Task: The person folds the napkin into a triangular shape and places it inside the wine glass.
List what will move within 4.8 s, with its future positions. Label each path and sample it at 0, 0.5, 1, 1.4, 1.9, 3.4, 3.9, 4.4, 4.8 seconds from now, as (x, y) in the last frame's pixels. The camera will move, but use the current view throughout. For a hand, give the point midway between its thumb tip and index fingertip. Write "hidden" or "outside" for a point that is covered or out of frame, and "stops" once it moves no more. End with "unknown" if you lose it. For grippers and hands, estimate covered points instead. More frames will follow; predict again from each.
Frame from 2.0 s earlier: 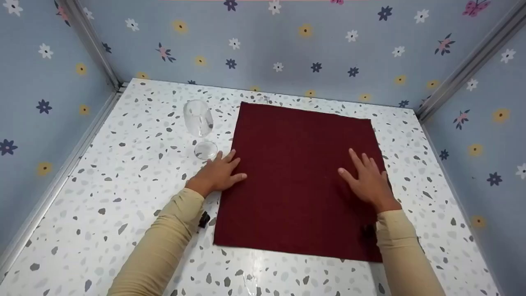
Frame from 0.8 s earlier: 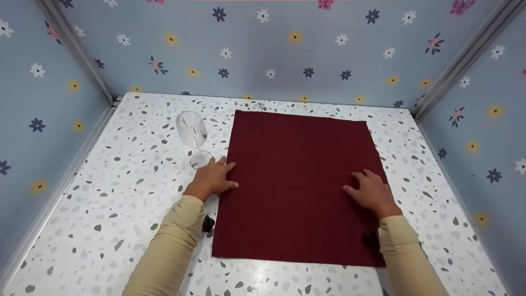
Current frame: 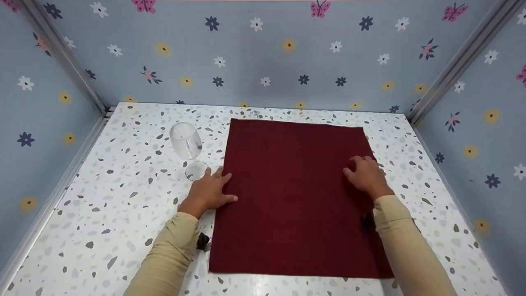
right hand: (343, 161) (342, 149) (344, 149) (350, 147) (353, 150) (349, 141) (348, 130) (343, 133) (333, 138)

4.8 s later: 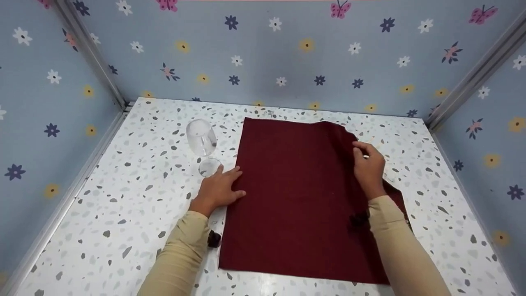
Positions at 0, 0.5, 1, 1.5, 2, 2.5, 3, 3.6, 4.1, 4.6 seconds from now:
dark red cloth napkin: (310, 193) (308, 195) (308, 197) (307, 199) (307, 200) (306, 201) (307, 202) (307, 205) stops
right hand: (348, 141) (343, 148) (333, 157) (321, 165) (316, 169) (305, 174) (298, 178) (291, 181) (280, 188) (278, 192)

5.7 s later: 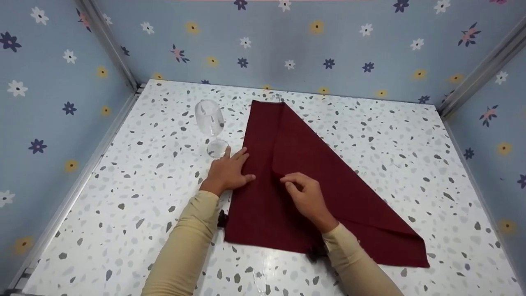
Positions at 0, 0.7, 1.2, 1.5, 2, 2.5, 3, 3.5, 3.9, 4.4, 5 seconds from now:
dark red cloth napkin: (306, 188) (304, 189) (303, 190) (303, 191) (301, 193) (301, 195) (300, 196) stops
right hand: (277, 177) (271, 180) (265, 187) (262, 191) (255, 196) (252, 202) (247, 207) (243, 213) (241, 218) (239, 221) (236, 226)

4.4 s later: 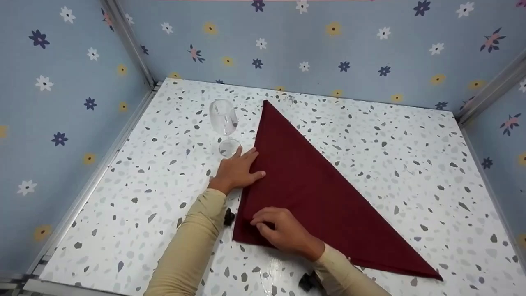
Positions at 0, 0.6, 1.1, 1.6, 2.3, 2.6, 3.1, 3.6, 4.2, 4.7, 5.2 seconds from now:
right hand: (249, 220) (245, 225) (242, 230) (240, 236) (240, 237) (240, 244) (239, 243) (240, 239) (265, 215) (275, 213) (291, 207)

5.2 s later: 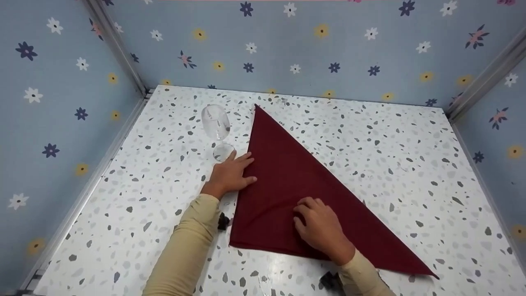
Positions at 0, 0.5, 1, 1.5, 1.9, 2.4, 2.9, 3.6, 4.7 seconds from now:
dark red cloth napkin: (303, 201) (304, 202) (307, 195) (308, 189) (308, 183) (310, 182) (311, 178) (316, 175) (320, 173)
right hand: (287, 210) (300, 210) (306, 202) (313, 195) (321, 187) (330, 195) (339, 193) (344, 194) (352, 188)

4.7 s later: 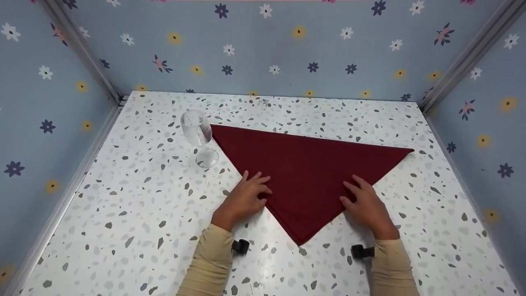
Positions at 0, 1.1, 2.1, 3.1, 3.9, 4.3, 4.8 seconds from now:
left hand: (262, 192) (267, 199) (283, 217) (280, 215) (291, 222) (294, 210) (284, 198)
right hand: (338, 185) (329, 194) (313, 212) (304, 234) (305, 223) (304, 211) (314, 196)

